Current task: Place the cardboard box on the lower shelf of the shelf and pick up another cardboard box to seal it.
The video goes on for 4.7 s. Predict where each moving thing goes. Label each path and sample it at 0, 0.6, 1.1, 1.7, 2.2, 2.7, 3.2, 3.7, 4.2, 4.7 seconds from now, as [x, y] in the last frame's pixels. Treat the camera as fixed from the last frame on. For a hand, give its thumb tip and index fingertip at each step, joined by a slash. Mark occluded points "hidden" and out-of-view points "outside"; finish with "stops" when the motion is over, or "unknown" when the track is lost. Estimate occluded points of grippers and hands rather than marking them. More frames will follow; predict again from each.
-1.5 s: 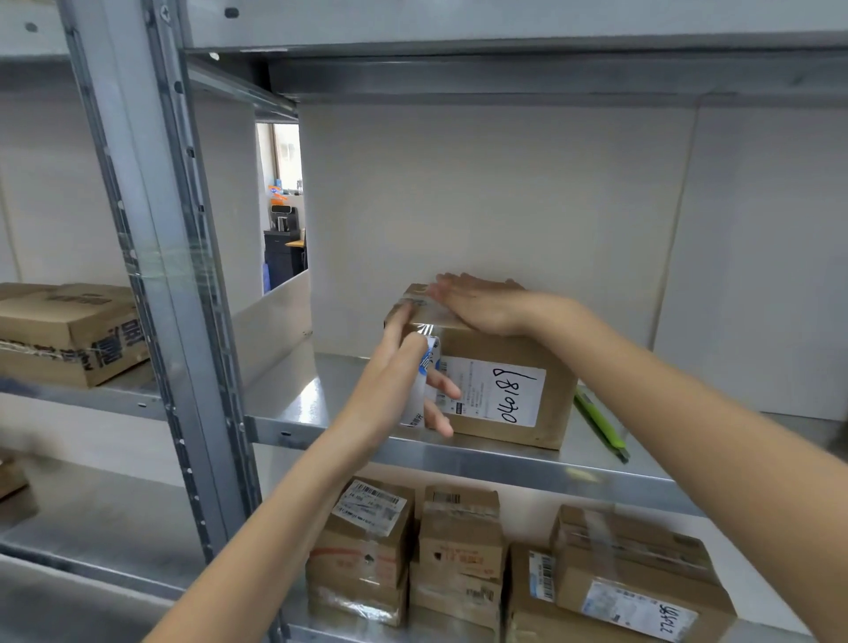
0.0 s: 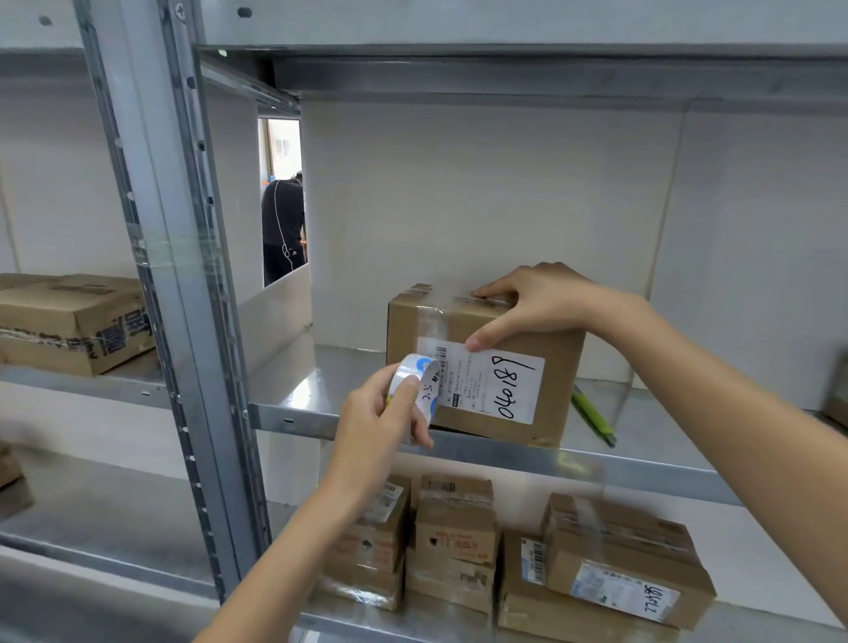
roll of clear tape: [415, 390] [424, 372] [403, 374] [416, 299] [439, 284] [429, 298] [421, 297] [419, 371] [426, 396] [427, 382]
left hand: [414, 367]/[434, 363] [428, 368]/[436, 384] [401, 387]/[410, 405] [414, 278]/[428, 309] [437, 256]/[449, 276] [441, 254]/[449, 275] [424, 281]/[436, 310] [426, 339]/[428, 375] [423, 346]/[397, 308] [417, 343]/[397, 307]
right hand: [465, 340]/[469, 292] [458, 325]/[476, 290] [468, 322]/[475, 287] [479, 293]/[492, 304] [456, 367]/[464, 317] [449, 371]/[453, 319] [446, 365]/[449, 321] [447, 363]/[450, 318] [439, 271]/[450, 305] [435, 306]/[422, 323]

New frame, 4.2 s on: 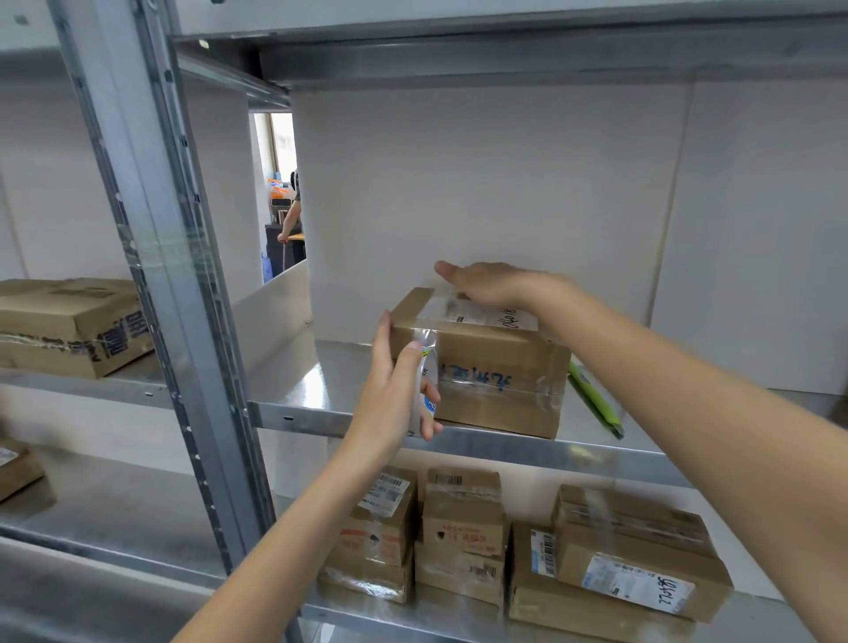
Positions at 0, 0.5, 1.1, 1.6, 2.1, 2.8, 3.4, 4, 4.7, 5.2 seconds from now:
cardboard box with white label numbered 040189: [480, 362] [480, 367] [480, 361] [503, 360] [495, 349] [496, 349] [494, 347] [487, 343] [490, 346] [494, 348]
roll of clear tape: [423, 391] [424, 376] [424, 387] [417, 319] [440, 249] [438, 284] [441, 301] [451, 377] [451, 365] [444, 359]
left hand: [418, 339]/[392, 301] [412, 337]/[391, 300] [419, 334]/[393, 299] [466, 334]/[434, 245] [447, 210]/[444, 244] [435, 242]/[448, 278] [442, 264]/[454, 275] [466, 341]/[429, 283] [470, 330]/[429, 274] [453, 323]/[429, 293]
right hand: [435, 262]/[449, 297] [432, 298]/[420, 316] [476, 355]/[477, 271] [526, 325]/[518, 332] [458, 346]/[460, 254] [458, 330]/[461, 260] [459, 331]/[469, 273] [463, 340]/[468, 256] [454, 274]/[452, 274] [471, 293]/[471, 277]

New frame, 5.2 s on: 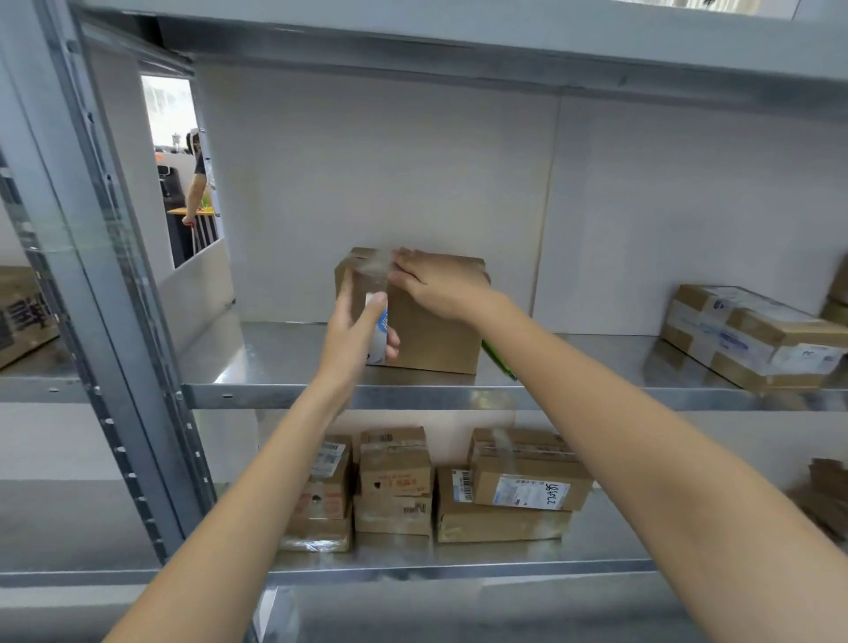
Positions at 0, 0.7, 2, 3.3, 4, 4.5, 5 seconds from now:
roll of clear tape: [376, 327] [361, 344] [381, 363] [373, 378] [372, 376] [366, 379] [329, 393]
green utility knife: [498, 359] [498, 359] [498, 359] [514, 280] [421, 308] [422, 301] [416, 301]
left hand: [384, 296]/[359, 271] [363, 345]/[375, 373] [386, 330]/[390, 326] [383, 344]/[384, 342] [380, 342]/[380, 337] [377, 346]/[380, 345] [349, 381]/[353, 381]
right hand: [395, 270]/[394, 256] [427, 305]/[423, 265] [391, 274]/[388, 257] [481, 273]/[487, 273] [399, 317]/[393, 316] [398, 316]/[401, 319] [398, 320]/[400, 323]

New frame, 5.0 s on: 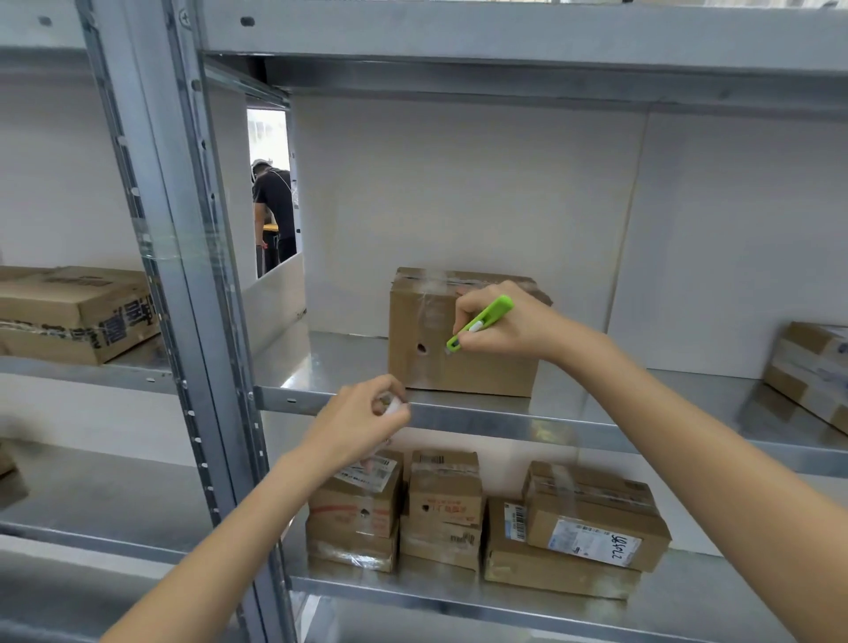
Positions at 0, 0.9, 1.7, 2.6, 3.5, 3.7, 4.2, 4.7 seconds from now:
cardboard box with white label numbered 040189: [466, 333] [466, 333] [450, 337] [452, 336] [460, 322] stops
roll of clear tape: [386, 408] [428, 411] [404, 411] [404, 426] [419, 376] [421, 363] [413, 344] [321, 343]
green utility knife: [480, 322] [554, 382] stops
left hand: [406, 399]/[410, 398] [439, 393]/[440, 367] [418, 390]/[417, 369] [419, 402]/[417, 384] [440, 364]/[392, 318] [442, 360]/[397, 317] [437, 355]/[399, 308] [336, 348]/[342, 326]
right hand: [460, 341]/[461, 344] [582, 361]/[559, 328] [470, 337]/[457, 286] [409, 340]/[463, 282] [436, 351]/[434, 353] [440, 341]/[436, 343] [430, 344]/[441, 336] [450, 256]/[457, 247]

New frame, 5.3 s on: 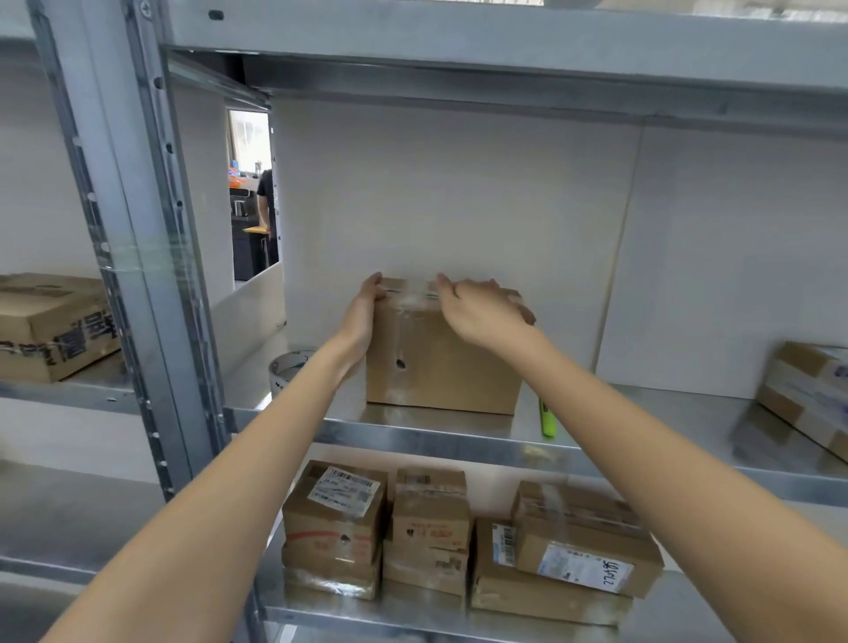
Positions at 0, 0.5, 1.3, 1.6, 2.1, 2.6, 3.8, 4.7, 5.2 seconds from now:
cardboard box with white label numbered 040189: [444, 349] [446, 350] [448, 348] [470, 343] [468, 374] [474, 375] [481, 388] [474, 365] [483, 374]
left hand: [376, 285]/[385, 276] [374, 286]/[383, 277] [377, 284]/[391, 281] [395, 254]/[409, 278] [405, 309]/[418, 326] [404, 313]/[420, 322] [372, 317]/[400, 304] [391, 285]/[414, 306] [383, 281]/[411, 287]
right hand: [445, 277]/[456, 322] [402, 278]/[412, 273] [486, 324]/[528, 293] [510, 275]/[538, 289] [501, 308]/[528, 329] [416, 306]/[424, 297] [508, 365]/[542, 330] [409, 289]/[412, 289] [420, 338]/[420, 292]

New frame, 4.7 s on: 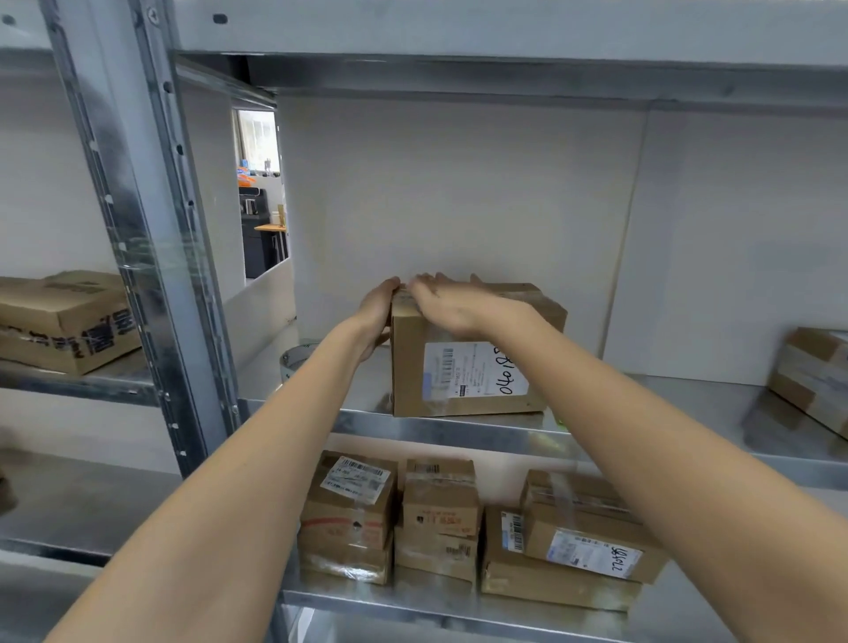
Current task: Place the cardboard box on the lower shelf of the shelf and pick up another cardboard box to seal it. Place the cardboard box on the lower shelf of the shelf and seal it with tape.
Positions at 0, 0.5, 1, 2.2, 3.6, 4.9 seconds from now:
cardboard box with white label numbered 040189: [474, 351] [477, 352] [491, 339] [472, 336] [653, 519] [744, 515]
left hand: [397, 278]/[420, 298] [388, 273]/[416, 279] [415, 268]/[424, 281] [383, 306]/[392, 307] [562, 468]/[552, 469] [828, 432]/outside
right hand: [413, 280]/[417, 281] [424, 329]/[424, 283] [446, 261]/[449, 217] [555, 336]/[562, 339] [704, 500]/[678, 501] outside

